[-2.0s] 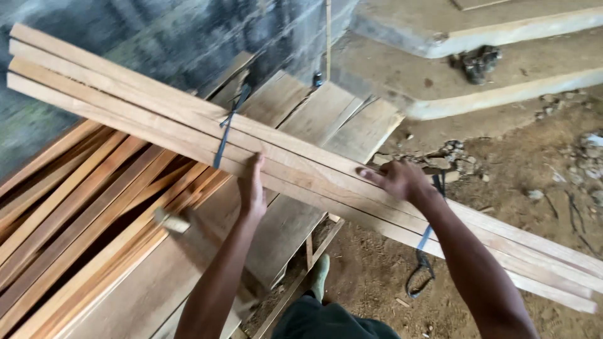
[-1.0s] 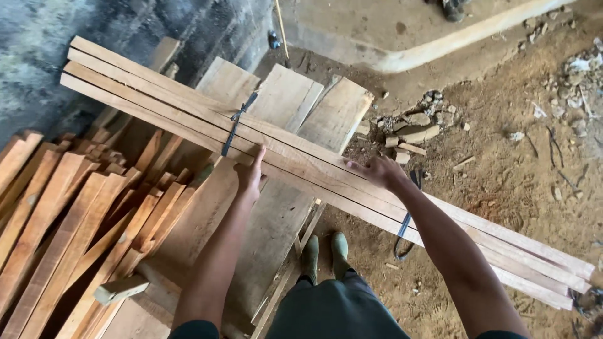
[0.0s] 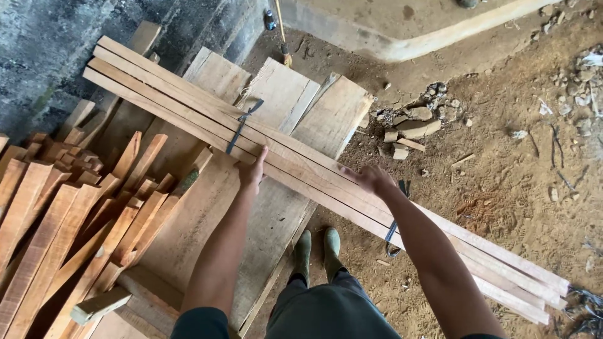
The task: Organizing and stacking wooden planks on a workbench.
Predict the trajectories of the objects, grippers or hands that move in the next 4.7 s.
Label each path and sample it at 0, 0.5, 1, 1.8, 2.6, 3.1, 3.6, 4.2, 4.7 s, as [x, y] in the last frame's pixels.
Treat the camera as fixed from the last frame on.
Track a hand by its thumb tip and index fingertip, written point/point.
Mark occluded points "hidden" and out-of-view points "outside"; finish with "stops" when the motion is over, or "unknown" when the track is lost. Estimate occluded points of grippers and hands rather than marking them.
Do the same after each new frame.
strapped bundle of wooden slats: [311, 175] [313, 180] [307, 176] [314, 208] stops
left hand: [267, 145]/[237, 164] [248, 158]/[241, 166] [256, 161]/[239, 164] [241, 180]/[222, 171] [184, 248]/[161, 222] [169, 333]/[135, 314] outside outside outside
right hand: [341, 170]/[363, 186] [343, 175]/[361, 193] [338, 172]/[357, 191] [323, 185]/[339, 176] [239, 243]/[250, 203] [223, 315]/[228, 271] outside outside outside

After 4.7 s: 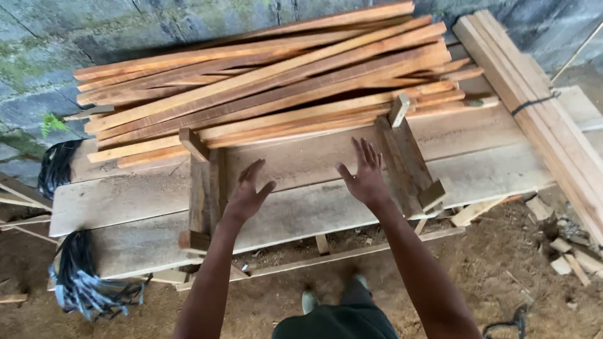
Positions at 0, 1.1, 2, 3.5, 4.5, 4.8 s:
reddish-brown wooden slat: [278, 96] [278, 96] [278, 96] [278, 96] [297, 140] [298, 139]
left hand: [274, 185]/[263, 162] [277, 127]/[266, 109] [253, 151]/[246, 117] [237, 112]/[229, 92] [237, 116]/[228, 104] [240, 115]/[232, 102]
right hand: [336, 165]/[352, 138] [340, 103]/[344, 77] [334, 129]/[337, 96] [323, 95]/[329, 66] [326, 94]/[336, 79] [323, 91]/[334, 78]

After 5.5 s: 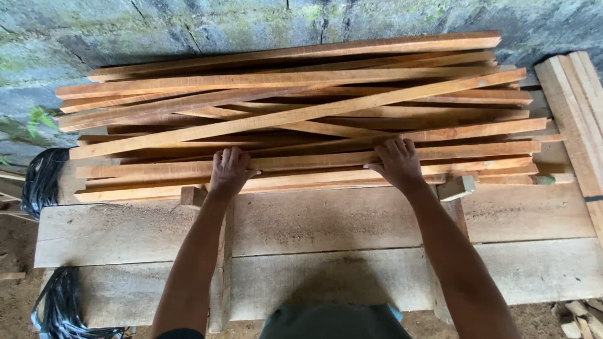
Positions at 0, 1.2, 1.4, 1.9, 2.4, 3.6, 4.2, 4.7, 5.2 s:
reddish-brown wooden slat: [314, 162] [320, 205] [321, 208] [327, 217] [325, 220] [328, 224] [323, 216] stops
left hand: [255, 174]/[245, 160] [254, 215]/[242, 199] [257, 220]/[242, 207] [262, 229]/[251, 210] [257, 225]/[248, 219] [282, 232]/[270, 221] [280, 220]/[268, 213] [282, 222]/[270, 215] [277, 224]/[264, 215]
right hand: [369, 168]/[377, 150] [391, 203]/[404, 194] [397, 206]/[410, 198] [393, 221]/[405, 205] [401, 216]/[410, 209] [373, 232]/[389, 217] [368, 221]/[385, 211] stops

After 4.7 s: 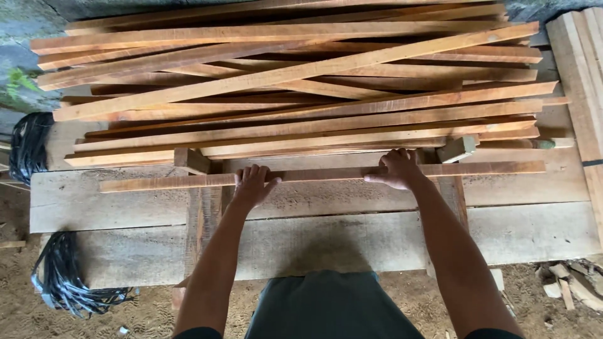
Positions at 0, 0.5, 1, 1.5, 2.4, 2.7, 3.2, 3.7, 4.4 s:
left hand: [279, 181]/[267, 175] [274, 184]/[260, 174] [274, 187]/[265, 173] [278, 188]/[266, 176] [269, 174]/[264, 178] stops
right hand: [366, 180]/[383, 170] [368, 178]/[379, 169] [368, 180]/[374, 164] [360, 186]/[374, 176] [360, 173]/[379, 177] [358, 176]/[378, 181] [361, 162]/[376, 172] [361, 160]/[377, 169] [360, 155]/[369, 162]

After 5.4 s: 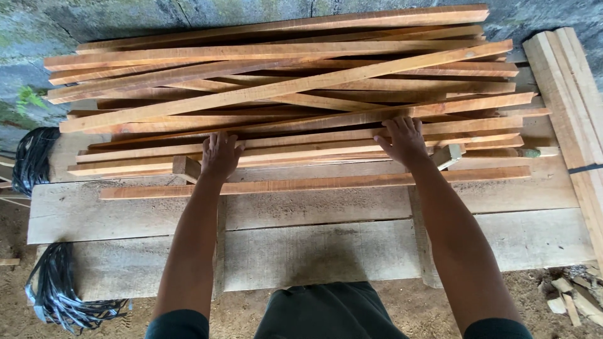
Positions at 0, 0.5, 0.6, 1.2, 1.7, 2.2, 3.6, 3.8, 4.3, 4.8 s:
golden wooden slat: [306, 139] [307, 141] [307, 141] [310, 141] [313, 136] [312, 132] [310, 169] [307, 177] [318, 181] [315, 184]
left hand: [243, 148]/[234, 139] [243, 150]/[233, 140] [243, 150]/[232, 142] [236, 154]/[233, 153] [231, 146]/[223, 146] [222, 130]/[220, 131] [242, 182]/[232, 169] [245, 187]/[235, 170] [253, 191]/[244, 178] [254, 196]/[247, 182]
right hand: [377, 137]/[384, 123] [376, 138]/[385, 127] [376, 140]/[385, 126] [380, 154]/[387, 141] [395, 128]/[404, 121] [406, 116]/[407, 109] [396, 169]/[407, 157] [389, 179]/[398, 162] [384, 183]/[391, 168] [378, 191]/[389, 174]

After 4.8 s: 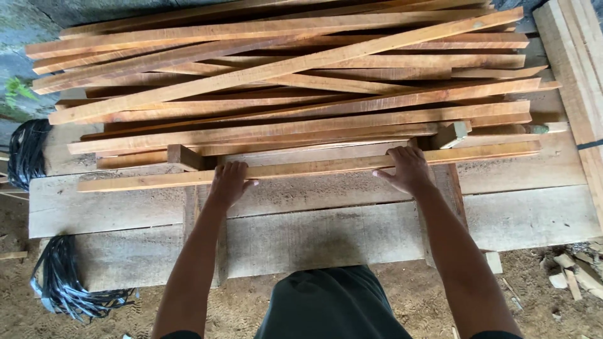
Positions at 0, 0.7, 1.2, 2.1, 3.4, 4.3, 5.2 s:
golden wooden slat: [313, 168] [307, 168] [304, 170] [306, 171] [298, 167] [307, 175] [307, 175]
left hand: [252, 182]/[244, 168] [257, 182]/[248, 167] [258, 185]/[248, 168] [244, 184]/[243, 169] [245, 156]/[240, 164] [235, 149]/[223, 134] [226, 149]/[218, 133]
right hand: [378, 173]/[389, 155] [372, 172]/[385, 156] [374, 173]/[383, 155] [388, 176]/[389, 162] [375, 156]/[386, 159] [373, 139]/[385, 122] [387, 130]/[399, 115]

